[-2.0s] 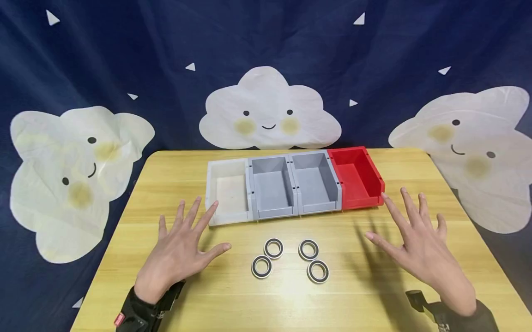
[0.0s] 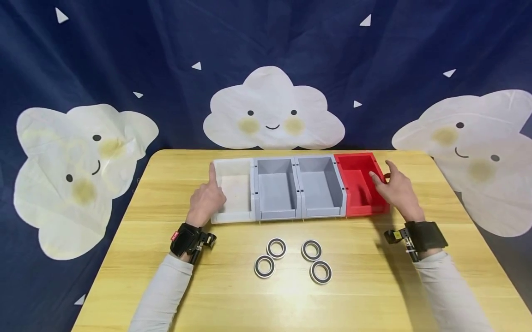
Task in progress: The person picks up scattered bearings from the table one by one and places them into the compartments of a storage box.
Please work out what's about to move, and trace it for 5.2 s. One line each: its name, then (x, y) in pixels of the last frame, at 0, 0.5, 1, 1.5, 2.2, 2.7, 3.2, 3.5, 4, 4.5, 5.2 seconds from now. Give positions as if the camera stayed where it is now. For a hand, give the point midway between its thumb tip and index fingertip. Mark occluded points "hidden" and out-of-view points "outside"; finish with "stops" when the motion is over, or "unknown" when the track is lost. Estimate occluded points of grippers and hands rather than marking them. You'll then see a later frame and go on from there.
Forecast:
four-compartment storage box (white, gray, red): (298, 188) (299, 192) (298, 199) stops
black and silver ring bearing: (321, 272) (321, 272) (321, 272) (321, 272) (320, 272) (320, 272) (333, 259) (352, 227) (370, 183) (365, 180) (358, 189)
right hand: (380, 168) (381, 179) (383, 187) (362, 197) (311, 277) (313, 277) (325, 263) (338, 228) (362, 186) (359, 183) (356, 191)

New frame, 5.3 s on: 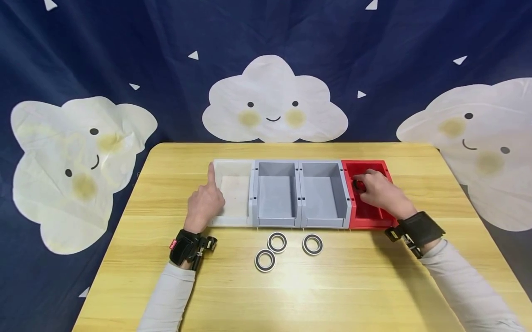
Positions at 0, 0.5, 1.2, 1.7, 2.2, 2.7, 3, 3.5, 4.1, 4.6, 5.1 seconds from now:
black and silver ring bearing: (312, 244) (312, 244) (312, 244) (312, 244) (312, 244) (309, 244) (310, 245) (310, 246) (311, 247) (311, 247) (316, 232)
right hand: (359, 186) (357, 192) (358, 181) (331, 194) (299, 241) (301, 251) (302, 250) (305, 254) (307, 256) (307, 255) (309, 236)

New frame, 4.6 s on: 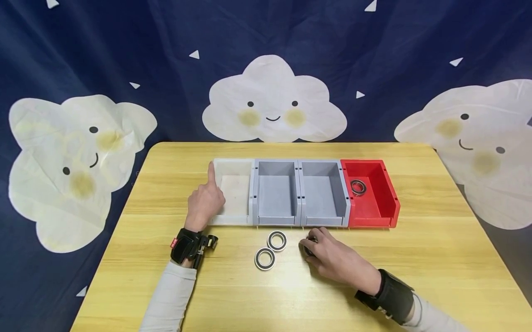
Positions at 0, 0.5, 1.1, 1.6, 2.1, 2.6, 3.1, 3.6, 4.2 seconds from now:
black and silver ring bearing: (311, 245) (316, 230) (327, 198) (326, 176) (323, 171) (316, 177) (314, 183) stops
right hand: (307, 254) (309, 235) (318, 202) (318, 179) (316, 174) (309, 177) (309, 185) (309, 188) (310, 191)

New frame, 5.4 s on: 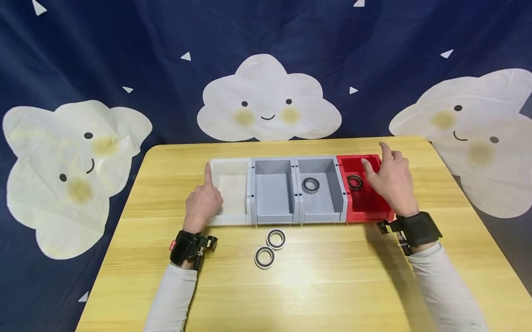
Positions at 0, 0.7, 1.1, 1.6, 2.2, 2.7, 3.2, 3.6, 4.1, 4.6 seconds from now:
black and silver ring bearing: (275, 239) (275, 239) (275, 239) (275, 239) (275, 236) (276, 237) (276, 238) (277, 232) (274, 212) (270, 179)
left hand: (209, 176) (209, 176) (209, 172) (270, 213) (284, 241) (283, 240) (284, 240) (288, 235) (283, 210) (280, 176)
right hand: (374, 153) (380, 173) (380, 178) stops

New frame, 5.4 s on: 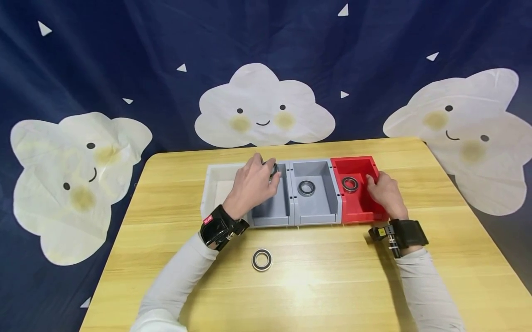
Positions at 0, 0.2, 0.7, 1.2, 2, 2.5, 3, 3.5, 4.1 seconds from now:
black and silver ring bearing: (269, 169) (270, 172) (273, 182) (273, 185) (273, 188) stops
left hand: (275, 167) (276, 174) (277, 185) (278, 188) (280, 187) (272, 172) (253, 188) (260, 240) (270, 261)

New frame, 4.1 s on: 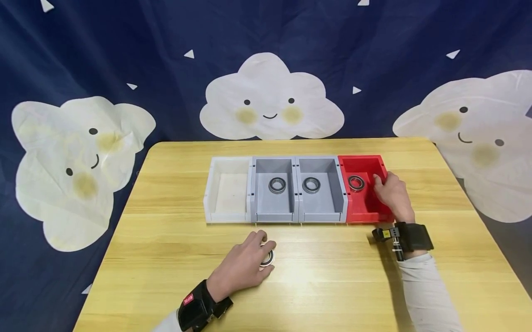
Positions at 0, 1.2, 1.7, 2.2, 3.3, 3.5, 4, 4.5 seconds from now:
black and silver ring bearing: (264, 255) (260, 252) (241, 216) (239, 171) (236, 175) (236, 178) (236, 182) (236, 183)
left hand: (273, 258) (265, 253) (249, 216) (245, 170) (240, 180) (240, 182) (241, 185) (240, 187)

